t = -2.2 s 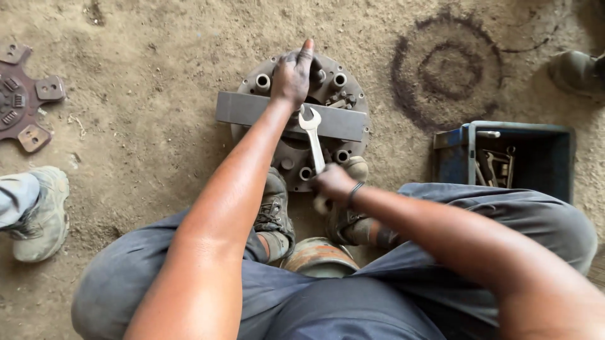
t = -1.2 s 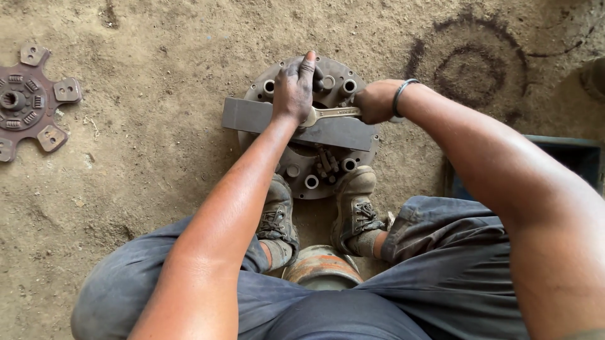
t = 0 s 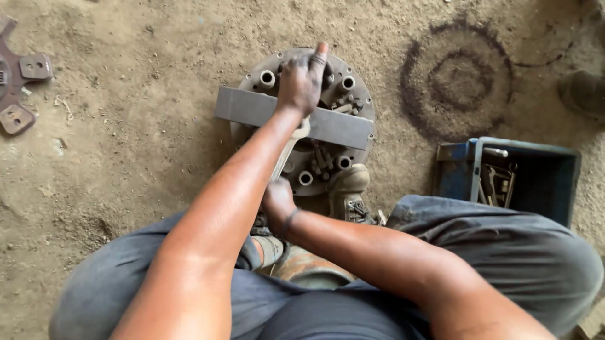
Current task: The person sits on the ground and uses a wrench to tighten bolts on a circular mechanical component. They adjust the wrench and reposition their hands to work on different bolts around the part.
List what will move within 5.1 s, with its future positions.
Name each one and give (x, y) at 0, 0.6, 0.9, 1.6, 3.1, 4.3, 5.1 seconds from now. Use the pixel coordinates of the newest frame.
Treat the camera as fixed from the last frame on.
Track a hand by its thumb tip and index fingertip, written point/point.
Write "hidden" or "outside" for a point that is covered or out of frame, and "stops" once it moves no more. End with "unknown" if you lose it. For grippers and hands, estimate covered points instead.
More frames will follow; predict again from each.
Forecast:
large silver open-end wrench: (280, 167) (332, 152) (323, 158) (321, 150) (323, 151) (326, 155) (324, 159)
round clutch pressure plate with bolted flat bar: (302, 123) (301, 133) (305, 131) (318, 128) (328, 129) (317, 128) (312, 128)
left hand: (321, 48)/(325, 74) (312, 48)/(321, 78) (312, 47)/(319, 74) (307, 46)/(317, 72) (308, 47)/(318, 71) (316, 51)/(325, 76) (312, 51)/(323, 74)
right hand: (258, 184)/(255, 187) (333, 173)/(338, 172) (318, 176)/(324, 176) (314, 176)/(320, 176) (317, 178)/(323, 175) (320, 176)/(332, 181) (318, 177)/(324, 181)

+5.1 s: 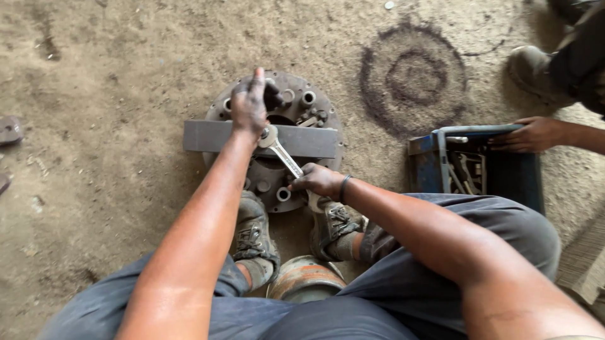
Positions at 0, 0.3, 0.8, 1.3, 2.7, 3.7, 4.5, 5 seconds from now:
large silver open-end wrench: (294, 169) (268, 180) (266, 198) (299, 170) (291, 177) (299, 179) (284, 182) (252, 197)
right hand: (290, 188)/(297, 190) (259, 197)/(253, 202) (253, 214)/(259, 222) (300, 195)/(309, 192) (289, 196)/(294, 199) (299, 197)/(295, 182) (268, 199)/(273, 207) (235, 217)/(240, 226)

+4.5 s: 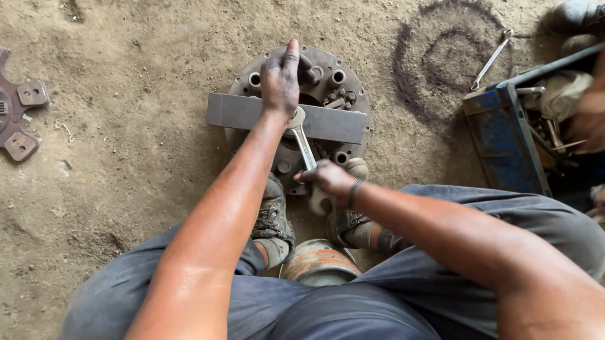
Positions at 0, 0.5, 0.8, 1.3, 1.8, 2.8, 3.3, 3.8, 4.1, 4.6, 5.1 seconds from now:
large silver open-end wrench: (309, 161) (275, 173) (322, 157) (336, 151) (349, 127) (351, 115) (347, 116) (347, 115) (343, 131) (322, 144) (305, 156)
left hand: (292, 42)/(306, 65) (303, 42)/(313, 70) (298, 40)/(310, 69) (298, 42)/(309, 68) (299, 43)/(309, 69) (296, 45)/(309, 69) (293, 43)/(307, 69) (285, 44)/(302, 69) (282, 41)/(301, 65) (305, 41)/(316, 68) (314, 37)/(311, 60)
right hand: (292, 176)/(296, 185) (257, 191)/(261, 201) (320, 183)/(333, 186) (342, 173)/(353, 174) (362, 144)/(364, 137) (359, 126)/(358, 135) (355, 125)/(352, 133) (352, 125)/(351, 122) (346, 141)/(350, 147) (229, 175)/(223, 177) (287, 173)/(286, 173)

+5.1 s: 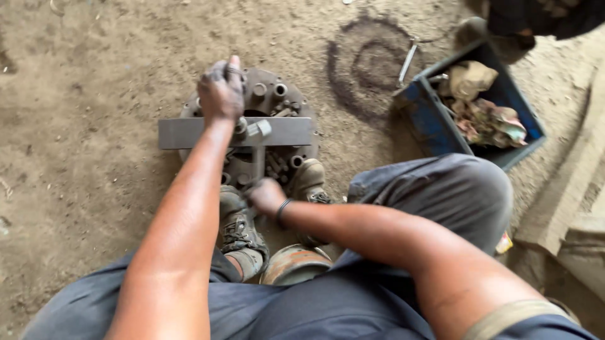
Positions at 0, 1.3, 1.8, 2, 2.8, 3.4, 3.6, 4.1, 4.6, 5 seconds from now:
large silver open-end wrench: (258, 168) (332, 131) (319, 92) (297, 76) (307, 85) (372, 40) (416, 78) (407, 203) (492, 129) (469, 157)
round clutch pressure plate with bolted flat bar: (248, 135) (256, 138) (249, 125) (242, 125) (236, 119) (241, 113) (244, 119) (255, 128) (253, 131) (251, 134)
blue plastic tool bin: (470, 109) (470, 109) (470, 109) (470, 109) (470, 109) (470, 109) (470, 109) (470, 109) (529, 105) (519, 120)
left hand: (233, 57)/(237, 78) (242, 95)/(248, 97) (229, 94)/(230, 83) (215, 86)/(226, 82) (213, 64)/(222, 68) (215, 58)/(206, 46) (231, 80)/(220, 60) (224, 121)/(213, 105) unknown
right hand: (244, 187)/(244, 188) (322, 133)/(324, 143) (307, 101)/(312, 106) (290, 87)/(296, 94) (295, 89)/(297, 98) (374, 56)/(386, 47) (427, 93)/(425, 91) (410, 209)/(414, 208) (491, 140)/(493, 137) (462, 165)/(464, 163)

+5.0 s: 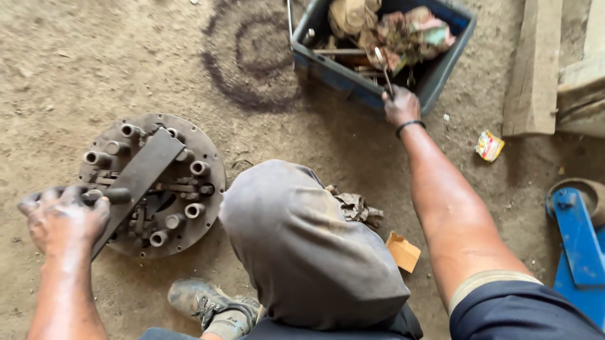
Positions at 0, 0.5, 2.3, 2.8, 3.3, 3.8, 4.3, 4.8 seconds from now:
large silver open-end wrench: (388, 81) (369, 147) hidden hidden hidden hidden hidden hidden
round clutch pressure plate with bolted flat bar: (151, 185) (144, 177) hidden (133, 190) (136, 185) (139, 181) (127, 184) (95, 224)
blue plastic tool bin: (381, 47) (370, 85) (353, 100) stops
multicoloured patterned rag: (411, 38) (411, 38) (311, 119) (348, 126) (359, 137) stops
long silver ring spanner: hidden hidden (372, 96) (372, 96) (385, 88) (402, 78) (423, 65) (63, 133)
left hand: (106, 202)/(79, 191) (90, 191)/(76, 192) unknown
right hand: (383, 94)/(386, 90) (368, 155)/(368, 148) (312, 139)/(310, 137) (341, 148)/(348, 139) (371, 101)/(373, 96) (381, 93)/(383, 92) (435, 79)/(441, 74) (135, 117)/(160, 102)

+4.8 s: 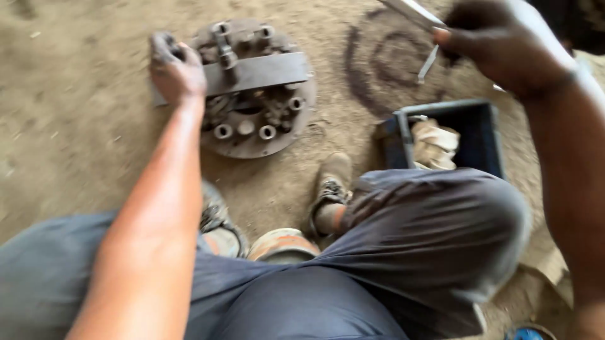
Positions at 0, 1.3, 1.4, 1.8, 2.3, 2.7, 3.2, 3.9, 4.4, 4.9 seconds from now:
long silver ring spanner: (430, 21) (297, 178) (306, 175) (307, 174) (314, 170) (315, 168) (315, 161) (325, 161) (333, 158) (341, 143)
left hand: (184, 47)/(174, 44) (283, 147)/(293, 130) (285, 146)/(292, 131) (284, 147)/(294, 132) (285, 146)/(293, 131) (284, 154)/(297, 131) (278, 153)/(300, 129) (291, 149)/(298, 126) stops
right hand: (431, 45)/(437, 50) (298, 162)/(296, 178) (304, 160)/(303, 177) (302, 158)/(302, 178) (307, 156)/(311, 176) (309, 155)/(312, 173) (311, 153)/(316, 169) (297, 219)/(301, 221) (303, 228)/(307, 230) (312, 208)/(317, 210)

